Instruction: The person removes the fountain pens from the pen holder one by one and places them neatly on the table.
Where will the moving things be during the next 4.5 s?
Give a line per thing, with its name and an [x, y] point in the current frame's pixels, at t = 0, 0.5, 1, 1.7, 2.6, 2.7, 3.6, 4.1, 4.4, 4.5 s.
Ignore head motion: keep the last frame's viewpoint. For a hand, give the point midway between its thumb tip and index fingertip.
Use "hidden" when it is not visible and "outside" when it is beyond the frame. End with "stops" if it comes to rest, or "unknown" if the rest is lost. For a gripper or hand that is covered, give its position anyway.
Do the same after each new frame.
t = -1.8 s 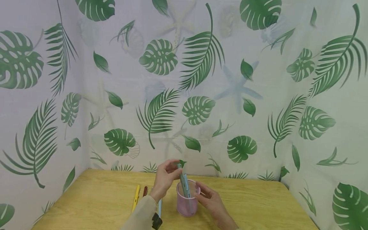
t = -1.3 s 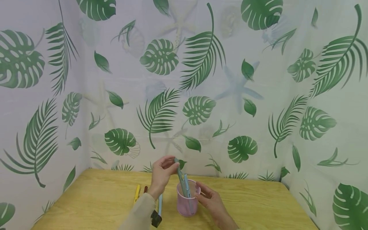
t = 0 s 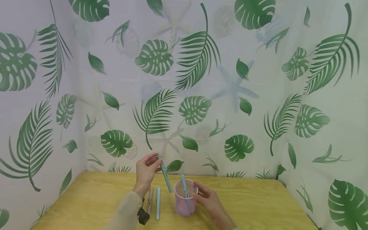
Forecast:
sage green fountain pen: [166, 174] [161, 176] [157, 181] [149, 189] [137, 195] [135, 197] [127, 201] stops
left hand: [168, 152] [166, 155] [164, 159] [158, 166] [149, 171] [147, 171] [142, 179] [140, 181] stops

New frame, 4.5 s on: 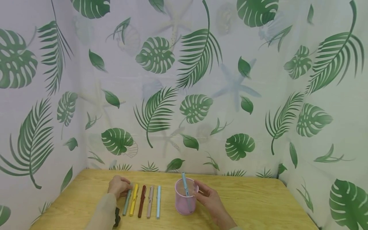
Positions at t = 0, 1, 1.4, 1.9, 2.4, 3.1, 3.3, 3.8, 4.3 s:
left hand: [141, 179] [141, 179] [143, 174] [154, 170] [170, 169] [182, 168] [185, 169] [190, 170] [192, 172]

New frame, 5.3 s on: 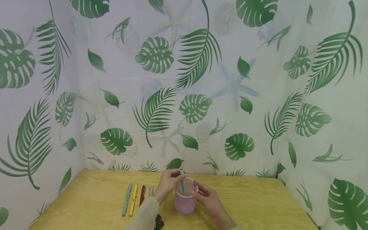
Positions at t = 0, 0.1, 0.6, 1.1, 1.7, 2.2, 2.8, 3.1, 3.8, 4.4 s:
light blue fountain pen: [184, 187] [183, 187] [183, 181] [182, 178] [181, 175] [174, 170] [168, 172] [166, 173] [156, 179] [150, 183]
left hand: [191, 169] [191, 169] [187, 162] [186, 159] [183, 156] [177, 151] [172, 153] [170, 154] [162, 159] [158, 162]

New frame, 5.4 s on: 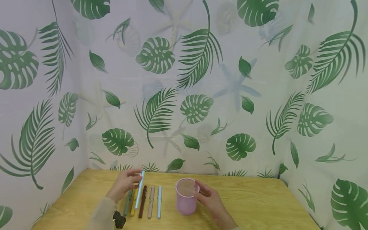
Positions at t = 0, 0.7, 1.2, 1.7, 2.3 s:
light blue fountain pen: [139, 190] [127, 194] [122, 198] stops
left hand: [151, 169] [139, 174] [136, 179] [135, 181] [133, 181]

